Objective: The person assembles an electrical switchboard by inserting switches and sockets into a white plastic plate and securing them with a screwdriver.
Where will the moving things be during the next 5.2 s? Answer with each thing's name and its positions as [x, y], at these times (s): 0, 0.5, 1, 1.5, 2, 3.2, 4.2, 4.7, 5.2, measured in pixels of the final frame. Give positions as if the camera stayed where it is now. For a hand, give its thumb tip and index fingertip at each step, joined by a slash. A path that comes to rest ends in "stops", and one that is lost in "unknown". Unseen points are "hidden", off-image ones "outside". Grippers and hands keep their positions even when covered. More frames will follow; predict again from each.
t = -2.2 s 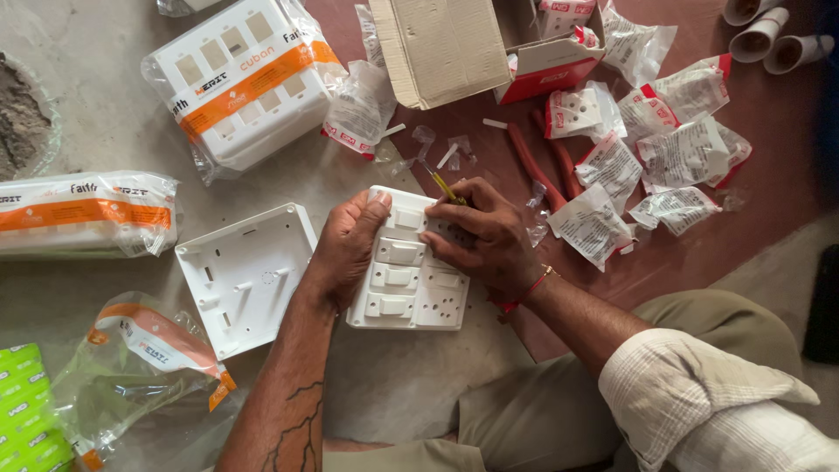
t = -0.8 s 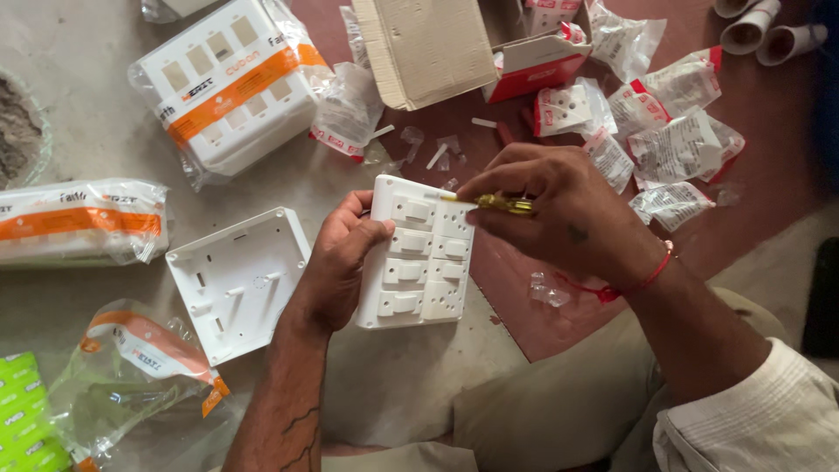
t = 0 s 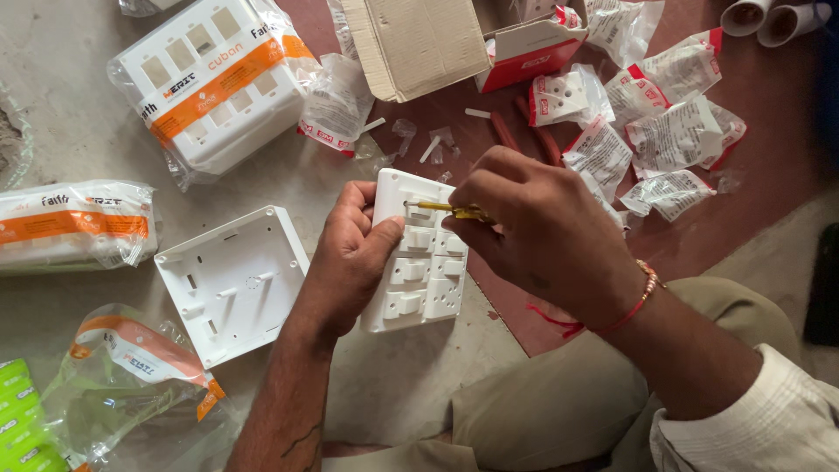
white switchboard plate with switches and sockets: [417, 252] [420, 253] [418, 252] [422, 257] [418, 253] [428, 244] [406, 233] stops
yellow tester screwdriver: [452, 208] [457, 205] [455, 209] [445, 207] [434, 213] [434, 201] [473, 157] [456, 175] [456, 185]
left hand: [399, 216]/[397, 196] [403, 217]/[401, 200] [400, 213]/[399, 196] [403, 218]/[401, 201] [394, 211]/[409, 195] [395, 198]/[404, 192] [351, 167]/[374, 186] [390, 206]/[377, 175] [390, 204]/[375, 175]
right hand: [451, 230]/[468, 212] [454, 228]/[479, 207] [449, 237]/[455, 199] [453, 232]/[495, 219] [462, 215]/[479, 204] [439, 196]/[477, 209] [470, 180]/[481, 157] [446, 192]/[443, 167] [447, 203]/[454, 179]

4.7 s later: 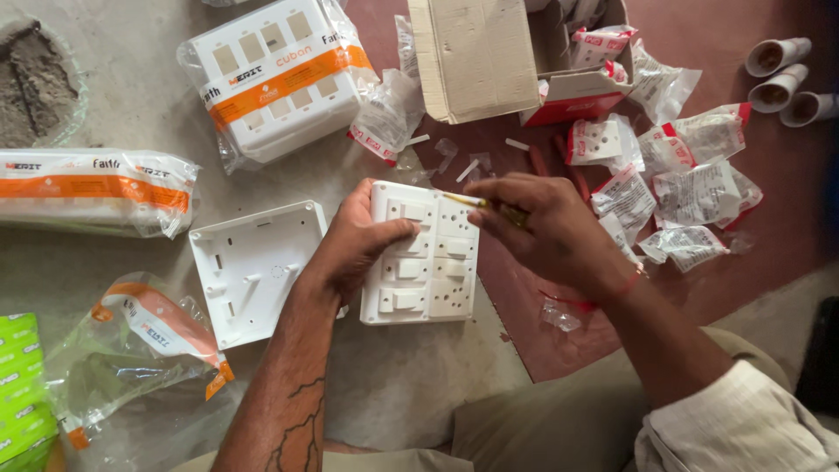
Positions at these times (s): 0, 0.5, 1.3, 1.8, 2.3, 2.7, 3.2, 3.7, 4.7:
yellow tester screwdriver: [485, 205] [486, 215] [461, 220] [473, 228] [463, 223] [456, 224] [459, 229] [477, 230] [486, 246]
left hand: [416, 225]/[405, 193] [416, 223]/[403, 193] [430, 224]/[417, 195] [430, 227]/[417, 195] [431, 226]/[415, 200] [426, 223]/[414, 196] [427, 224]/[409, 194] [419, 224]/[413, 188] [396, 262]/[406, 238]
right hand: [473, 220]/[473, 195] [475, 230]/[484, 208] [493, 228]/[507, 222] [478, 243]/[488, 219] [493, 232]/[501, 222] [460, 237]/[481, 231] [460, 234]/[487, 237] [468, 245]/[479, 225] [474, 261]/[483, 250]

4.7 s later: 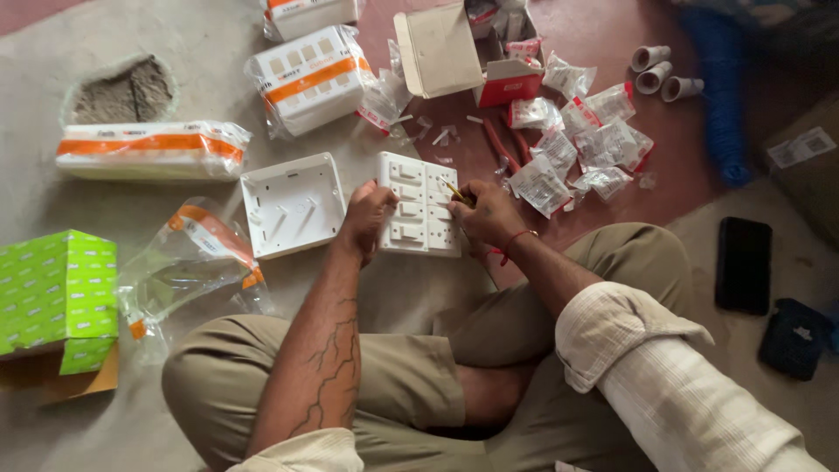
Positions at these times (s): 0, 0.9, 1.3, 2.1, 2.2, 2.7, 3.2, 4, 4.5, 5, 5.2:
white switchboard plate with switches and sockets: [418, 206] [422, 209] [430, 200] [420, 206] [419, 207] [404, 197] stops
yellow tester screwdriver: [459, 195] [507, 162] [529, 133] [455, 198] [452, 192] [443, 181] [439, 176] stops
left hand: [392, 197]/[400, 187] [408, 202]/[400, 188] [415, 195]/[411, 180] [414, 199]/[407, 189] [406, 199]/[404, 194] [394, 187]/[398, 177] [396, 190]/[398, 179] [393, 185]/[393, 184] [389, 186]/[387, 187] [392, 175]/[397, 183] [393, 177]/[395, 184]
right hand: [450, 205]/[458, 201] [503, 179]/[491, 180] [535, 159]/[522, 159] [454, 202]/[458, 194] [446, 200]/[452, 190] [437, 189]/[441, 179] [435, 185]/[440, 173] [431, 184]/[431, 168] [424, 182]/[435, 167] [429, 183]/[438, 168] [427, 186]/[433, 173]

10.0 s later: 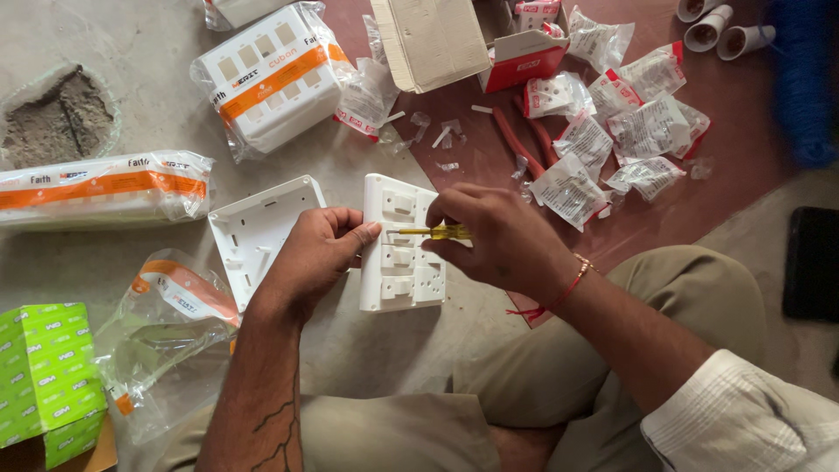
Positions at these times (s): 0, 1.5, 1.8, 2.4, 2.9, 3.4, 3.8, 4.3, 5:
yellow tester screwdriver: [437, 232] [409, 218] [413, 218] [411, 219] [431, 211] [406, 224] [407, 224] [454, 202] [427, 229]
left hand: [378, 226]/[384, 234] [362, 234]/[371, 227] [369, 238]/[372, 221] [367, 238]/[370, 225] [374, 240]/[371, 227] [375, 242]/[374, 225] stops
right hand: [424, 248]/[434, 223] [404, 240]/[409, 222] [405, 236]/[411, 221] [406, 242]/[410, 223] [430, 225]/[430, 211] [404, 241]/[404, 221] [404, 238]/[406, 222] [437, 214]/[433, 198] [423, 244]/[418, 222]

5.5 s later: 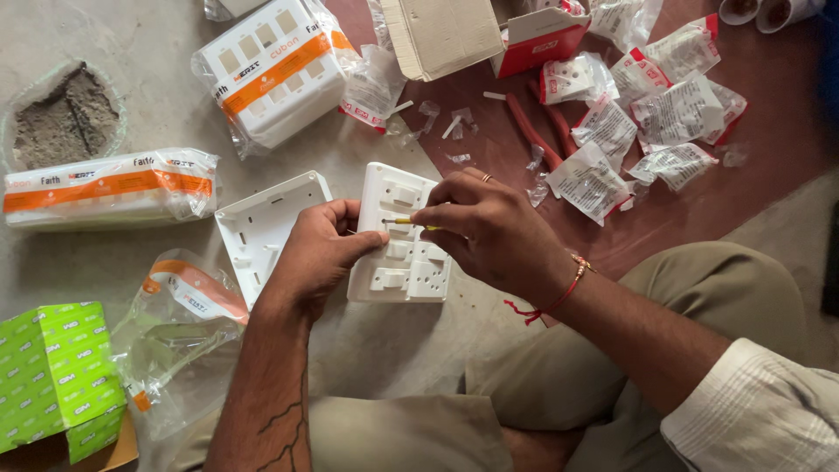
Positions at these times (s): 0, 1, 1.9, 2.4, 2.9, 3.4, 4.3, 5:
white switchboard plate with switches and sockets: [401, 235] [402, 237] [403, 237] [409, 239] [410, 237] [418, 241] [421, 230] [420, 233]
left hand: [384, 236]/[383, 220] [388, 238]/[390, 220] [386, 234]/[388, 217] [393, 232]/[394, 218] [395, 229]/[396, 216] [398, 233]/[397, 217] [396, 213]/[403, 212] [394, 218]/[396, 214]
right hand: [424, 240]/[413, 221] [430, 206]/[450, 213] [432, 245]/[443, 235] [433, 235]/[448, 222] [441, 234]/[451, 228] [418, 241]/[440, 238] [429, 242]/[420, 220] [419, 216]/[438, 215]

